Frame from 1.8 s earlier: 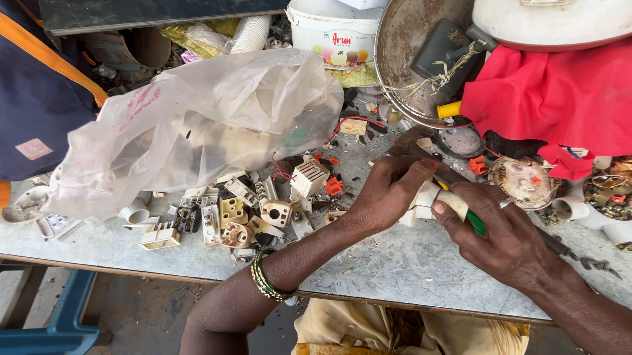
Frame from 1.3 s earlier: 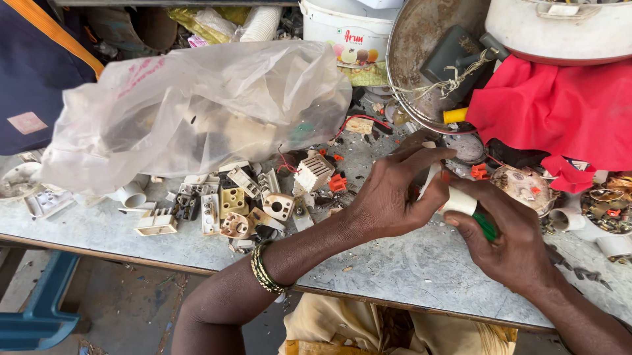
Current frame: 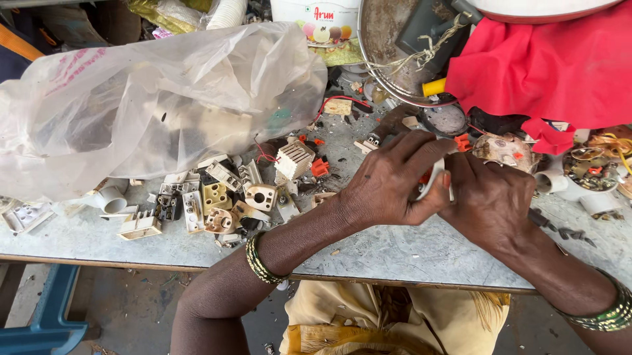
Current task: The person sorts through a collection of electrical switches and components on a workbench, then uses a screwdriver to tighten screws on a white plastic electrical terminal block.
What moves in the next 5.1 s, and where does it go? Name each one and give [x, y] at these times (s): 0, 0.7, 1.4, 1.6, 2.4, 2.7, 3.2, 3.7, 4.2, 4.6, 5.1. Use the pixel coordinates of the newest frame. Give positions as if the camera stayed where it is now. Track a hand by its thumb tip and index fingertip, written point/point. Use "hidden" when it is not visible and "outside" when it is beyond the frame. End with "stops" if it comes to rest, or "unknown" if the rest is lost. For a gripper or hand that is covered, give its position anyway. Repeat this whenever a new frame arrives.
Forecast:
white round lamp holder base: [436, 177] [420, 197] [419, 230] [416, 202] [380, 107] [361, 95] [374, 112] [346, 90] [347, 109] [358, 118] [348, 105]
white and orange cylindrical bulb socket: hidden [451, 187] hidden hidden [394, 134] [380, 111] [377, 116] [375, 121] [373, 126] [376, 129] hidden
left hand: [444, 178]/[447, 144] [430, 206]/[444, 165] [438, 264]/[457, 205] [424, 208]/[431, 172] [383, 108]/[375, 85] [363, 75]/[359, 71] [384, 101]/[375, 72] [355, 72]/[352, 79] [349, 91]/[343, 82] [369, 104]/[354, 91] [341, 59]/[336, 85]
right hand: [443, 177]/[455, 174] [430, 218]/[417, 185] [449, 249]/[428, 228] [429, 210]/[417, 186] [406, 124]/[406, 102] [386, 125]/[395, 94] [394, 134]/[409, 123] [374, 126]/[388, 100] [380, 140]/[369, 109] [366, 159]/[376, 153] [366, 131]/[370, 95]

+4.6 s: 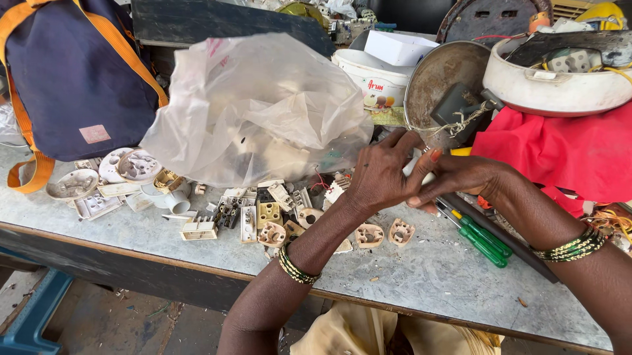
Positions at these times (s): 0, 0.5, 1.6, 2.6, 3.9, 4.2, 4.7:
white round lamp holder base: [415, 168] [405, 158] [412, 164] [413, 169] [412, 162] [416, 170] [419, 166]
white and orange cylindrical bulb socket: [429, 178] hidden [423, 177] [428, 182] [430, 181] [435, 188] [442, 182]
left hand: [436, 155]/[419, 146] [414, 122]/[397, 141] [424, 131]/[409, 147] [428, 138]/[423, 148] [434, 153]/[419, 156] [429, 148]/[421, 166] [434, 151]/[428, 152]
right hand: [413, 204]/[418, 202] [412, 183]/[424, 154] [429, 190]/[441, 169] [438, 194]/[445, 175] [424, 193]/[440, 176] [413, 206]/[436, 183] [425, 197]/[430, 199]

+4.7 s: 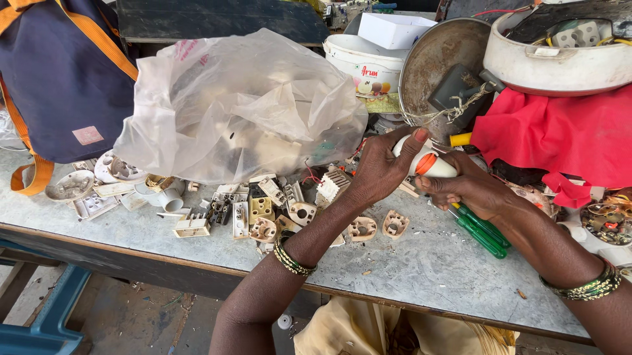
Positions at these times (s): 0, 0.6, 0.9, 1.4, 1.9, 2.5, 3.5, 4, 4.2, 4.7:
white round lamp holder base: [411, 151] [412, 155] [412, 146] [409, 148] [373, 120] [373, 142] [56, 150] [102, 138] [132, 131] [132, 131]
white and orange cylindrical bulb socket: [436, 167] [432, 175] [431, 165] [429, 172] [434, 154] [432, 175] [400, 181] [400, 179] [408, 178] hidden
left hand: [424, 134]/[421, 135] [422, 140]/[434, 141] [421, 127]/[419, 131] [422, 137]/[427, 135] [386, 110]/[382, 117] [395, 147]/[373, 134] [1, 127]/[17, 126] [78, 79]/[86, 64] [431, 302]/[393, 214] [428, 225]/[385, 197]
right hand: [418, 183]/[425, 185] [426, 190]/[422, 195] [419, 189]/[428, 176] [438, 164]/[417, 164] [427, 173]/[443, 148] [428, 186]/[437, 174] [399, 195]/[402, 172] [403, 191]/[408, 164] [406, 193]/[416, 164] [456, 227]/[451, 223]

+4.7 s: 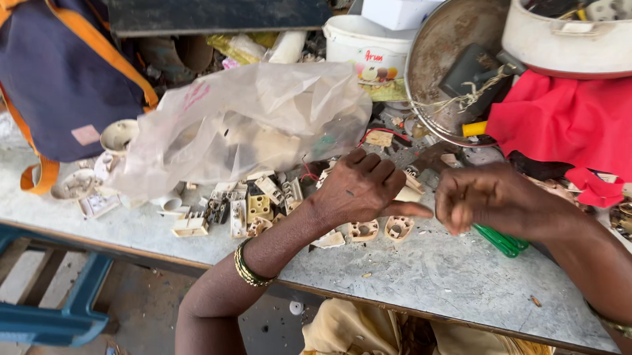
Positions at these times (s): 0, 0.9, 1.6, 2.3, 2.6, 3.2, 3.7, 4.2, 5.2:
left hand: [422, 219]/[377, 190] [418, 225]/[388, 211] [422, 241]/[382, 217] [405, 225]/[389, 207] [410, 222]/[399, 205] [401, 189]/[416, 157] [406, 175]/[417, 148] [406, 180]/[415, 160] [402, 188]/[410, 169]
right hand: [450, 222]/[445, 217] [432, 229]/[422, 223] [432, 224]/[423, 228] [623, 280]/[618, 266] [572, 266]/[575, 257] [594, 327]/[602, 316] [556, 346]/[564, 334] [546, 320]/[553, 305] [556, 314]/[531, 289]

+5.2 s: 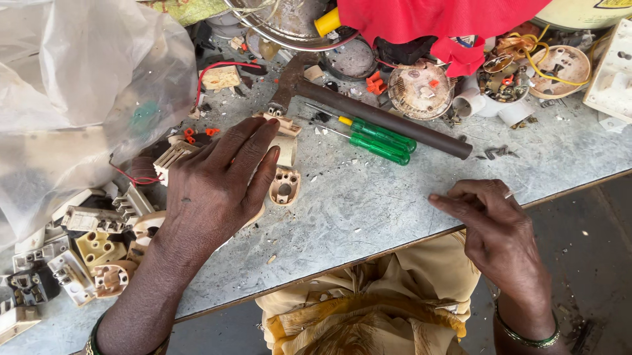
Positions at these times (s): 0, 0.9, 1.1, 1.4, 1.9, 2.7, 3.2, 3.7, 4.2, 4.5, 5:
beige plug half with moulded cavities: [255, 215] [255, 215] [255, 215] [255, 215] [255, 215] [255, 215] [255, 215] [249, 205] [247, 184] [258, 187] [247, 176]
left hand: [273, 153]/[272, 125] [268, 158]/[265, 127] [260, 156]/[254, 124] [244, 142]/[234, 116] [254, 141]/[245, 119] [249, 121]/[241, 105] [248, 93]/[235, 81] [238, 94]/[227, 88] [236, 106]/[224, 101] [228, 93]/[216, 88] [205, 85]/[194, 81]
right hand: [477, 212]/[450, 199] [528, 174]/[534, 173] [416, 144]/[415, 130] [337, 113]/[335, 102] [377, 113]/[372, 102] [374, 128]/[374, 122] [343, 154]/[334, 144] [288, 204]/[259, 184] [283, 195]/[265, 172] [296, 194]/[281, 172] [285, 184]/[273, 159]

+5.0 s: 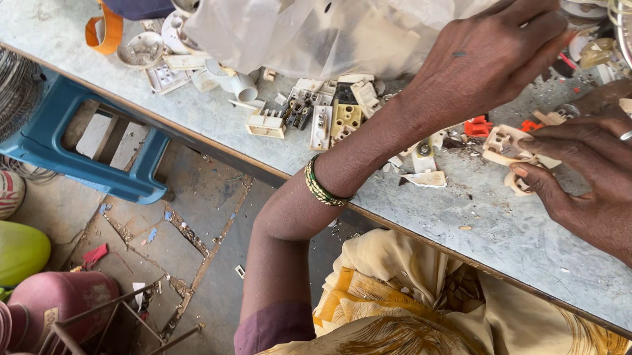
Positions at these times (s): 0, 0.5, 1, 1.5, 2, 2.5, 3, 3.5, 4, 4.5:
beige plug half with moulded cavities: [509, 146] [553, 145] [546, 151] [513, 160] [503, 159] [499, 161] [492, 166] hidden hidden hidden
cream plug cover with large round hole: [414, 144] [414, 144] [414, 144] [414, 144] [414, 144] [414, 144] [414, 144] [414, 144] [412, 144] [421, 170]
left hand: [569, 45]/[551, 37] [543, 125]/[537, 123] [567, 70]/[551, 70] [518, 47]/[518, 42] outside outside outside outside outside [459, 2]/outside
right hand: [518, 175]/[530, 147] [542, 173]/[553, 140] [533, 181]/[541, 154] [511, 184]/[514, 162] [500, 187]/[506, 165] [504, 187]/[513, 164] [512, 180]/[516, 160] [469, 161]/[460, 148] [427, 155]/[428, 126] [449, 167]/[438, 137]

